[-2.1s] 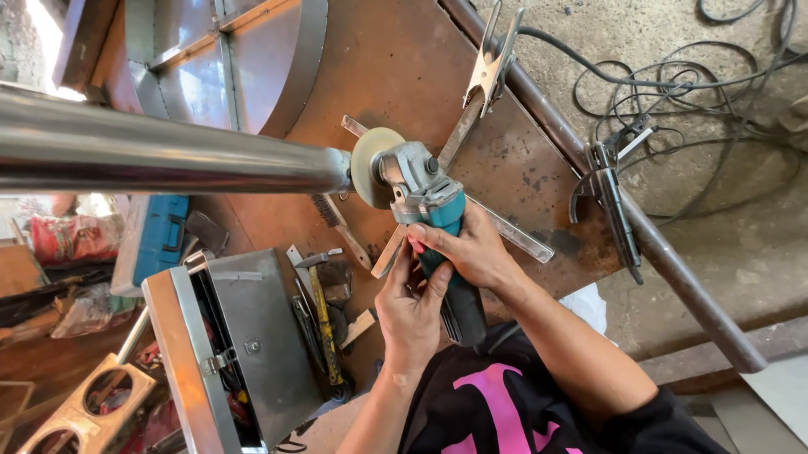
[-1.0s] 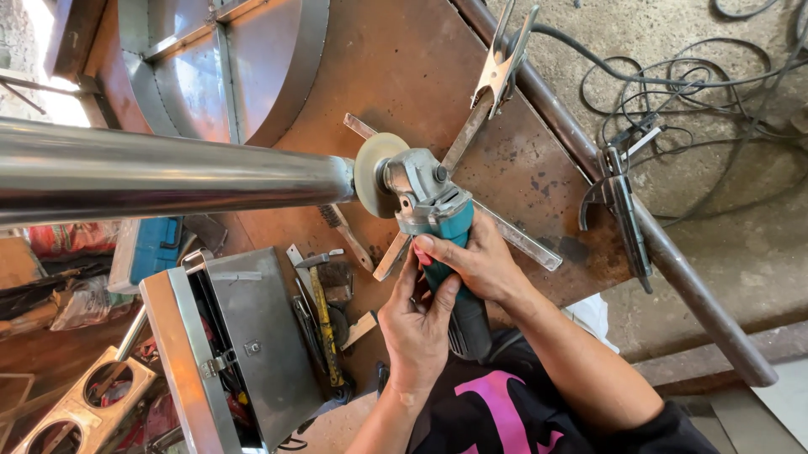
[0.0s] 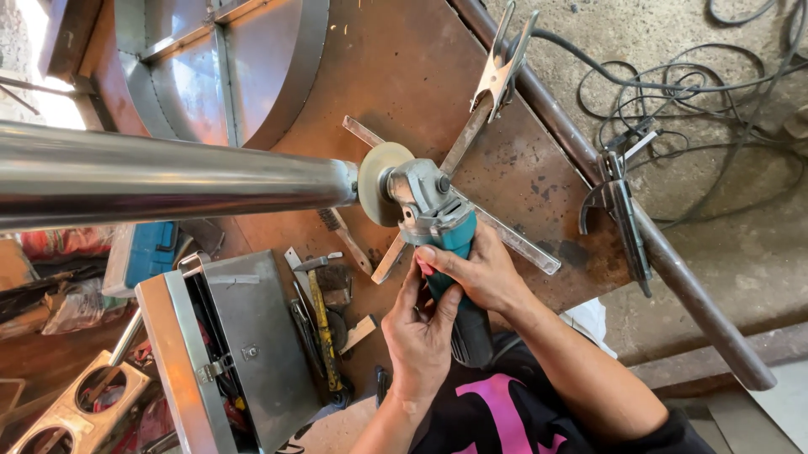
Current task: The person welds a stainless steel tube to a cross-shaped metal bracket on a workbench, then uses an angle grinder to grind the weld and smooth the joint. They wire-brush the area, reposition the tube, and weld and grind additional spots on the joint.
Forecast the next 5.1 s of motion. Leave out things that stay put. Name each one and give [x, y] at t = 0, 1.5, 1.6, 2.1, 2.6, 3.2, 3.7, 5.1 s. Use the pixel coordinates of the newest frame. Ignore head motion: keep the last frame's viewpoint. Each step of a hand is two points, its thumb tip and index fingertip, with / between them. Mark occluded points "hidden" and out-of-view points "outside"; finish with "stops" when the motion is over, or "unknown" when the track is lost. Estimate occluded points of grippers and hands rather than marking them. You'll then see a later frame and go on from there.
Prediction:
left hand: [455, 287]/[421, 252] [454, 296]/[427, 259] [452, 298]/[426, 260] [454, 296]/[427, 260] [453, 297]/[426, 260] [455, 291]/[429, 253] [453, 287]/[434, 249] [439, 287]/[443, 268]
right hand: [420, 253]/[418, 234] [425, 257]/[430, 227] [423, 258]/[430, 226] [422, 257]/[432, 222] [422, 255]/[429, 221] [421, 250]/[428, 215] [426, 249]/[434, 212] [425, 278]/[435, 232]

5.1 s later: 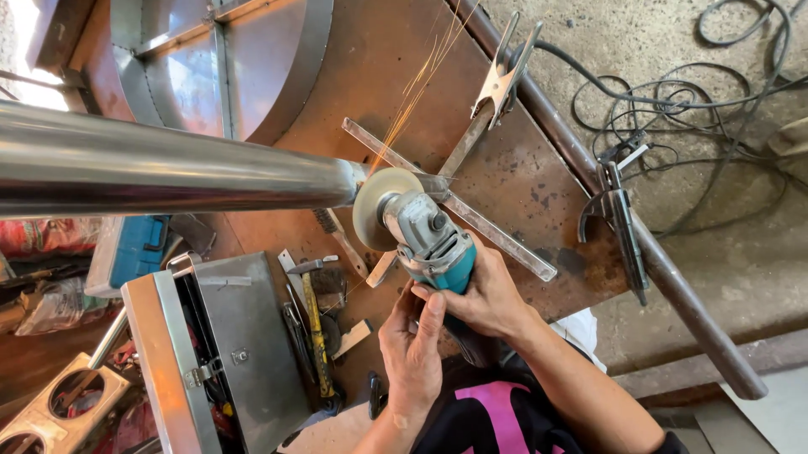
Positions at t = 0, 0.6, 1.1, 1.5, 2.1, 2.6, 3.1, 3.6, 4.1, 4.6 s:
teal angle grinder: [447, 266] [448, 261] [451, 258] [453, 253] [456, 254] [451, 252] [455, 250] [458, 248] [452, 251] [448, 261]
left hand: [434, 299]/[437, 280] [438, 297]/[436, 271] [439, 292]/[446, 276] [438, 286]/[450, 277] [442, 290]/[451, 280] [444, 291]/[444, 265] [450, 288]/[446, 262] [451, 283]/[444, 255] [444, 291]/[438, 259] [435, 299]/[431, 269]
right hand: [420, 289]/[431, 245] [422, 287]/[431, 247] [423, 278]/[433, 239] [423, 275]/[435, 234] [425, 278]/[438, 237] [433, 275]/[437, 237] [434, 269]/[436, 235] [436, 261]/[433, 237] [435, 266]/[432, 244] [424, 279]/[429, 243]

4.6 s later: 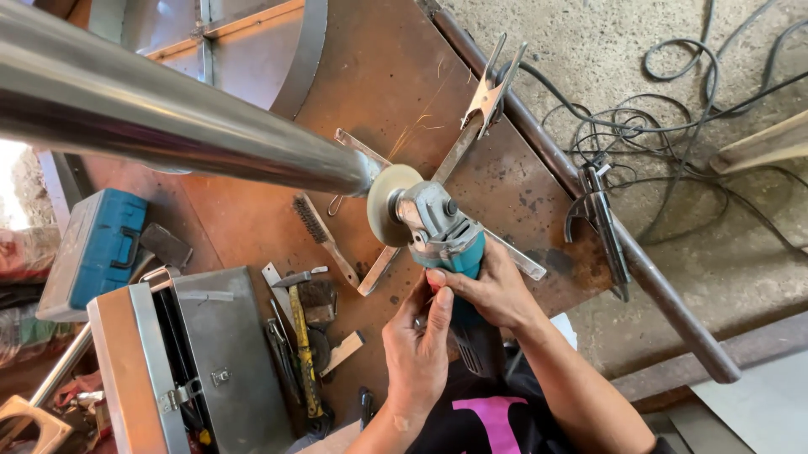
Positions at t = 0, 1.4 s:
teal angle grinder: [454, 259] [540, 258]
left hand: [444, 294]/[435, 268] [176, 64]/[96, 20]
right hand: [434, 275]/[435, 242] [537, 244]/[524, 229]

